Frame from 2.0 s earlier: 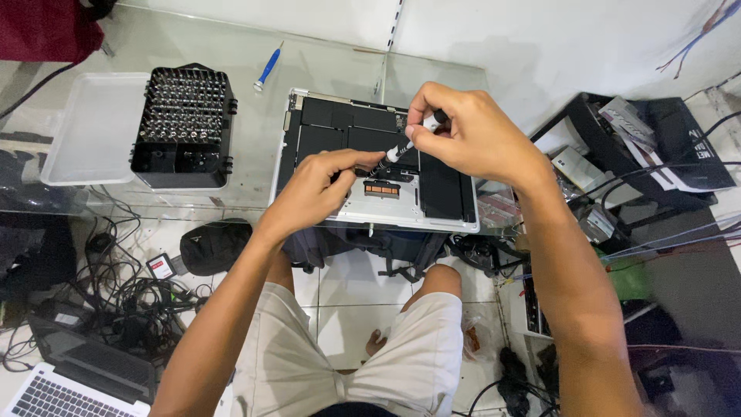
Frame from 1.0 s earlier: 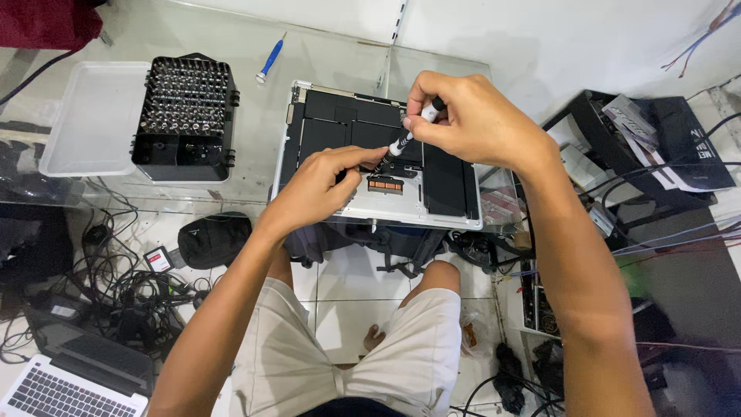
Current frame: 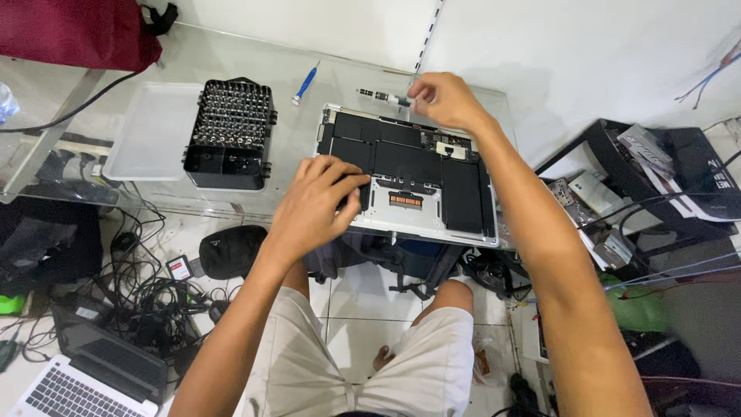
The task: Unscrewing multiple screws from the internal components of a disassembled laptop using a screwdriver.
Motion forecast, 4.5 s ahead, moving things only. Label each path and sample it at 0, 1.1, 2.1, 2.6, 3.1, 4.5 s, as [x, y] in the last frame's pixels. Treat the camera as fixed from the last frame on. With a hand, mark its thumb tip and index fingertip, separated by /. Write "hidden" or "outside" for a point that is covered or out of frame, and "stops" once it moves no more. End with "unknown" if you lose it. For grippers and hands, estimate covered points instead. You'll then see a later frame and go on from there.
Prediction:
small blue screwdriver: [307, 82] [424, 134] [413, 166] [411, 167] stops
left hand: [356, 191]/[368, 178] [385, 215]/[396, 199] [403, 228]/[400, 208] stops
right hand: [413, 107]/[411, 100] [438, 109]/[444, 97] [422, 151]/[417, 138] [420, 152]/[415, 138] [407, 160]/[408, 152] [402, 168]/[415, 171]

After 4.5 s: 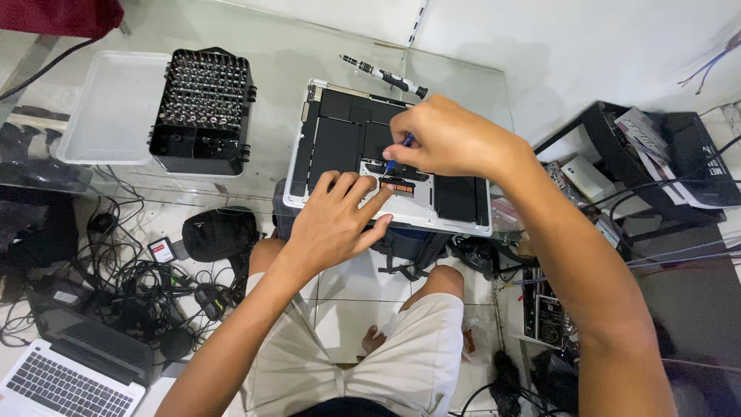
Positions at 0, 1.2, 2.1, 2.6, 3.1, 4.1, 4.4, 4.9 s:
small blue screwdriver: [398, 153] [513, 142] [528, 160] stops
disassembled silver laptop: [391, 156] [391, 156] [394, 156] [397, 153] [435, 132] [432, 159] [405, 184] [397, 177]
left hand: [390, 215]/[388, 193] [319, 159]/[290, 154] [303, 145]/[281, 150] [299, 146]/[286, 138] [318, 162]/[305, 135] [374, 217]/[371, 188] [373, 224]/[372, 201] [369, 218]/[373, 202]
right hand: [393, 151]/[407, 154] [506, 145]/[511, 153] [493, 180]/[490, 194] [491, 177]/[487, 180] [551, 201]/[543, 188] [572, 230]/[569, 216] [516, 220]/[522, 205] [495, 205]/[500, 190]

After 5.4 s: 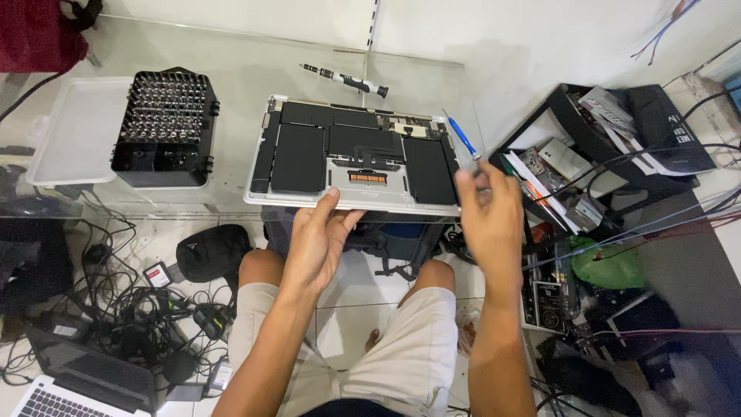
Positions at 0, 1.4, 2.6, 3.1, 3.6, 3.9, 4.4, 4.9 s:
black and silver precision screwdriver: [348, 80] [348, 80] [341, 76] [335, 152] [324, 175] [323, 178] [296, 165] [150, 103]
left hand: [338, 187]/[351, 181] [304, 231]/[339, 215] [258, 127]/[265, 117] [294, 116]/[298, 104] [274, 146]/[277, 132] [265, 129]/[270, 126] [121, 153]/[117, 157] [137, 164]/[129, 163]
right hand: [461, 175]/[479, 166] [377, 210]/[373, 202] [356, 79]/[354, 80] [359, 170]/[346, 164] [354, 190]/[339, 186] [352, 193]/[338, 191] [322, 184]/[310, 183] [175, 119]/[163, 125]

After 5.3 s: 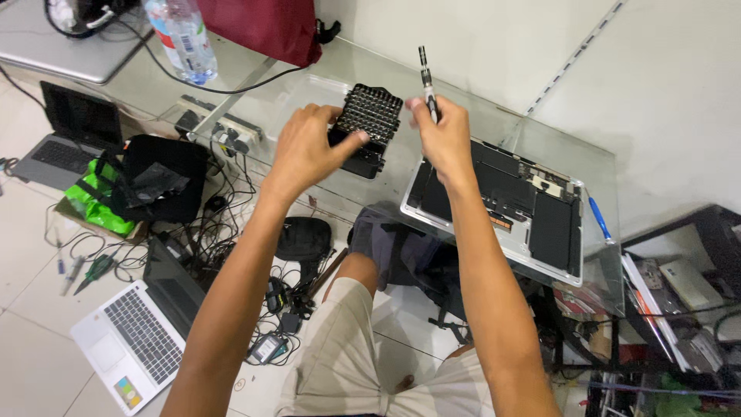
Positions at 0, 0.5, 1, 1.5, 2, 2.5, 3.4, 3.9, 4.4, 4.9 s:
black and silver precision screwdriver: [430, 93] [426, 91] [453, 111] [527, 168] [565, 212] [555, 175] [535, 156] [545, 173] [530, 181] [530, 182]
black screwdriver bit case with clear lid: [366, 129] [370, 127] [379, 136] [426, 174] [456, 199] stops
left hand: [362, 136]/[340, 116] [378, 170]/[347, 100] [379, 169]/[356, 95] [416, 210]/[419, 133] [440, 233]/[459, 157] [435, 230]/[458, 155] [438, 230]/[455, 151] stops
right hand: [416, 102]/[409, 103] [416, 99]/[412, 105] [436, 118]/[427, 119] [506, 175]/[493, 168] [538, 221]/[524, 212] [514, 188]/[516, 180] [508, 175]/[507, 169] [515, 188]/[508, 189] [505, 198]/[497, 194] [511, 201]/[504, 190]

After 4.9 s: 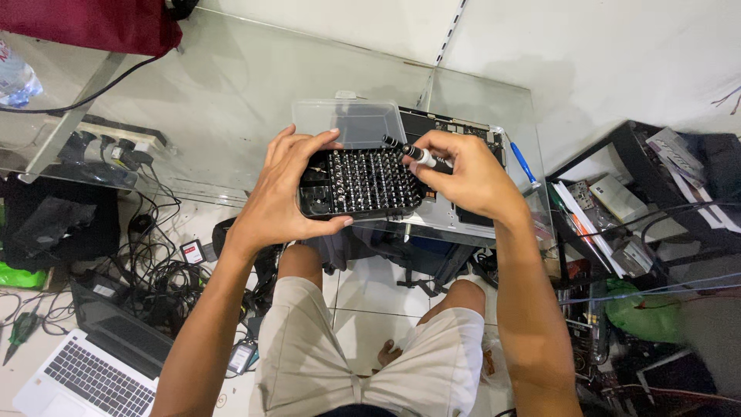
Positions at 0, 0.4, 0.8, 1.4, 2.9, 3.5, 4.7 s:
black and silver precision screwdriver: [423, 156] [423, 152] [436, 157] [438, 168] [397, 193] [389, 199] [456, 174]
black screwdriver bit case with clear lid: [359, 182] [358, 182] [359, 183] [358, 184] [354, 185] [354, 185] [347, 172]
left hand: [348, 224]/[338, 132] [348, 225]/[340, 135] [349, 225]/[339, 137] [350, 225]/[340, 140] [349, 225]/[339, 141] [347, 225]/[335, 139] [344, 212]/[310, 124]
right hand: [419, 173]/[408, 163] [417, 164]/[405, 157] [422, 166]/[413, 162] [422, 176]/[414, 174] [399, 201]/[386, 189] [390, 203]/[379, 194] [442, 184]/[440, 184]

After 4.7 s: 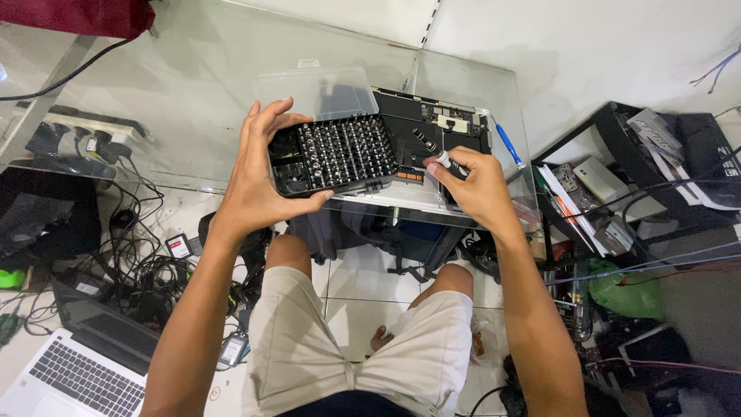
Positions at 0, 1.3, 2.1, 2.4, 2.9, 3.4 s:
black and silver precision screwdriver: [442, 156] [431, 165] [463, 150] [448, 153] [437, 163] [433, 164]
right hand: [428, 167]/[427, 167] [432, 171]/[426, 160] [436, 153]/[433, 148] [441, 166]/[441, 149] [438, 175]/[431, 165] [434, 172]/[429, 159]

